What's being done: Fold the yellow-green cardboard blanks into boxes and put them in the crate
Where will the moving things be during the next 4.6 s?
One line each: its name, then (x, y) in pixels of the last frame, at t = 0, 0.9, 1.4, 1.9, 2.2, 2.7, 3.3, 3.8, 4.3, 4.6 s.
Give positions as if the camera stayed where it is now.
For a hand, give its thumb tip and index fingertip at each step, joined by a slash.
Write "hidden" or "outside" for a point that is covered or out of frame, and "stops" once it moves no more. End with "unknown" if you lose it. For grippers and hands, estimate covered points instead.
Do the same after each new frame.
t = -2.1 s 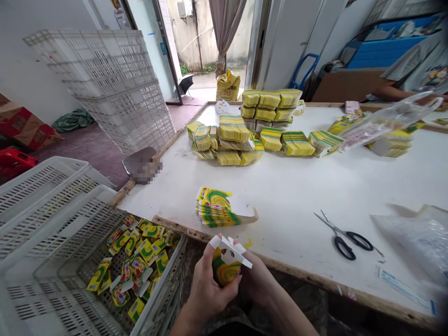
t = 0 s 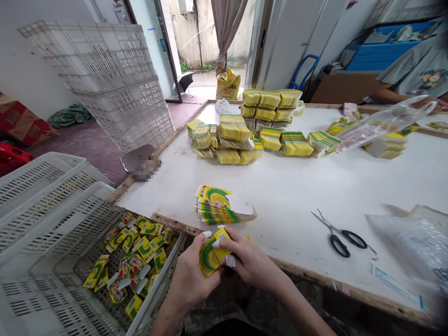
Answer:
yellow-green cardboard box: (214, 252) (182, 241) hidden hidden hidden hidden hidden hidden hidden hidden
yellow-green cardboard box: (217, 197) (217, 197) (208, 205) (193, 248) (212, 249) (219, 256) (225, 267) (227, 259) (227, 262) (221, 259)
left hand: (217, 266)/(211, 235) (186, 249)/(174, 230) (197, 255)/(187, 233) (172, 259)/(207, 230) (189, 250)/(204, 241) (231, 266)/(213, 235) (231, 274)/(211, 240) (234, 266)/(218, 241) (225, 268)/(220, 244) (230, 270)/(225, 239)
right hand: (223, 258)/(214, 250) (223, 230)/(222, 212) (225, 221)/(221, 202) (200, 278)/(204, 248) (226, 255)/(223, 256) (241, 258)/(231, 245) (236, 238)/(228, 249) (241, 252)/(233, 251) (229, 256)/(224, 246) (227, 273)/(217, 239)

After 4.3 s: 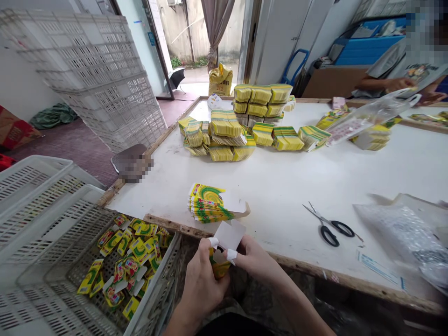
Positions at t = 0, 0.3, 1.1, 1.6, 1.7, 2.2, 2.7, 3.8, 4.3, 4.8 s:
yellow-green cardboard box: (221, 259) (215, 256) (213, 249) hidden hidden hidden hidden hidden hidden hidden
yellow-green cardboard box: (211, 195) (211, 195) (211, 195) (209, 196) (209, 195) (175, 252) (213, 249) (219, 261) (226, 263) (224, 254)
left hand: (220, 265)/(214, 242) (225, 267)/(219, 237) (216, 261)/(210, 234) (162, 246)/(143, 235) (175, 248)/(165, 235) (147, 252)/(178, 239) (190, 258)/(205, 243) (227, 268)/(204, 235) (228, 273)/(220, 245) (223, 265)/(214, 233)
right hand: (222, 254)/(218, 244) (222, 270)/(210, 238) (225, 257)/(216, 246) (223, 205)/(216, 196) (223, 206)/(216, 195) (197, 283)/(194, 249) (233, 247)/(231, 254) (224, 239)/(214, 248) (222, 248)/(218, 241) (230, 255)/(220, 229)

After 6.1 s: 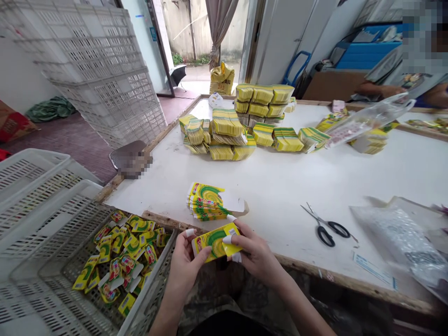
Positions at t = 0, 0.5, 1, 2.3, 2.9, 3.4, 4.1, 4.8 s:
yellow-green cardboard box: (209, 195) (209, 195) (209, 194) (205, 247) (210, 252) (211, 253) (219, 252) (210, 247)
left hand: (209, 245)/(195, 233) (208, 241)/(198, 230) (113, 251)/(97, 248) (178, 243)/(196, 231) (221, 260)/(202, 230) (224, 258)/(204, 235) (221, 264)/(212, 230) (210, 260)/(207, 233)
right hand: (229, 252)/(223, 242) (230, 249)/(225, 224) (225, 206)/(220, 194) (235, 247)/(223, 252) (229, 241)/(234, 233) unknown

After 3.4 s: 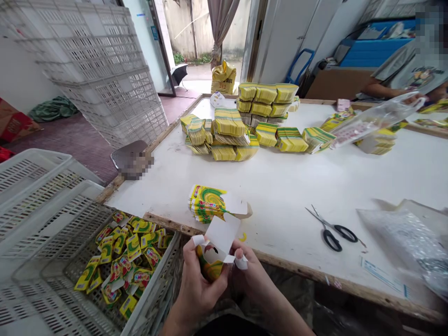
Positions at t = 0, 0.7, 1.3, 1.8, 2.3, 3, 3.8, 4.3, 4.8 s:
yellow-green cardboard box: (214, 259) (222, 257) (212, 251) (212, 255) (213, 251) (180, 260) (138, 271) stops
yellow-green cardboard box: (212, 198) (212, 198) (212, 198) (212, 198) (212, 198) (208, 196) (195, 246) (215, 240) (205, 286)
left hand: (227, 264)/(206, 240) (224, 269)/(214, 234) (212, 265)/(209, 237) (209, 269)/(210, 241) (212, 266)/(209, 237) (146, 255)/(130, 244) (173, 254)/(204, 231) (205, 247)/(213, 248) (221, 309)/(228, 252)

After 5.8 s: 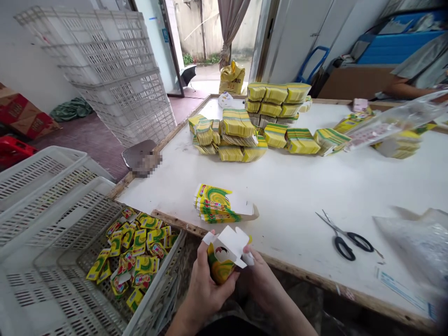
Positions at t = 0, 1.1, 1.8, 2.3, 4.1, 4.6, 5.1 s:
yellow-green cardboard box: (223, 261) (221, 257) (222, 256) (223, 241) hidden hidden hidden
yellow-green cardboard box: (216, 197) (216, 197) (216, 197) (216, 197) (210, 199) (195, 247) (218, 237)
left hand: (232, 270)/(213, 236) (229, 260)/(219, 232) (217, 269)/(217, 240) (221, 252)/(202, 229) (183, 237)/(182, 225) (181, 243)/(199, 232) unknown
right hand: (240, 247)/(226, 247) (229, 263)/(216, 241) (240, 264)/(228, 257) (242, 251)/(230, 241) (229, 216)/(226, 198) (203, 286)/(205, 251) (225, 266)/(223, 240)

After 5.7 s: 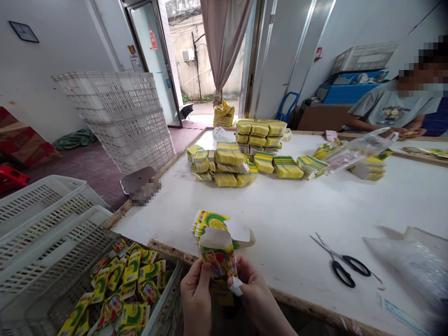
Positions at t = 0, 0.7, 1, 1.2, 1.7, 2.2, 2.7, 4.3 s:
yellow-green cardboard box: (219, 259) (225, 297) (227, 284) (226, 284) (223, 282) (234, 294) (227, 275) hidden
left hand: (209, 260)/(213, 254) (230, 332)/(225, 263) (239, 305)/(226, 260) (235, 304)/(228, 266) (239, 294)/(212, 262) (237, 310)/(228, 278) (228, 288)/(218, 262) (165, 280)/(155, 269)
right hand: (228, 279)/(230, 271) (241, 288)/(233, 305) (247, 286)/(236, 282) (244, 288)/(246, 272) (244, 270)/(227, 283) (228, 280)/(227, 278) (243, 278)/(228, 253) (230, 236)/(222, 223)

